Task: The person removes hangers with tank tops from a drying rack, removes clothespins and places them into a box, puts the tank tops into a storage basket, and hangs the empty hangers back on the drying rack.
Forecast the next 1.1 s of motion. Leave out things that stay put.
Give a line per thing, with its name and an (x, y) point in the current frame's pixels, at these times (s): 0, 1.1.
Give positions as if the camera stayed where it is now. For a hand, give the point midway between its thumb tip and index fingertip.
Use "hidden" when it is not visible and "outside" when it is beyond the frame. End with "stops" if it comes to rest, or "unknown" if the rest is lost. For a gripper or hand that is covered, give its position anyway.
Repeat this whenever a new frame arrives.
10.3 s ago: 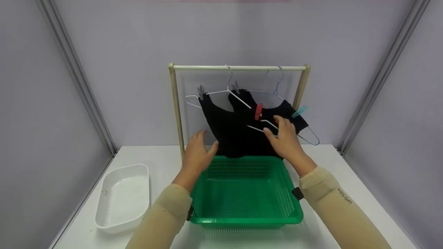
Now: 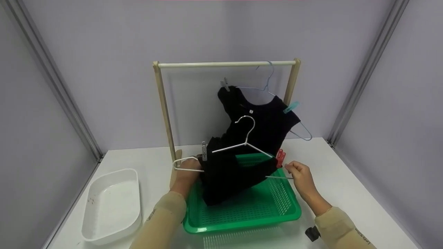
left hand: (196, 167) (193, 143)

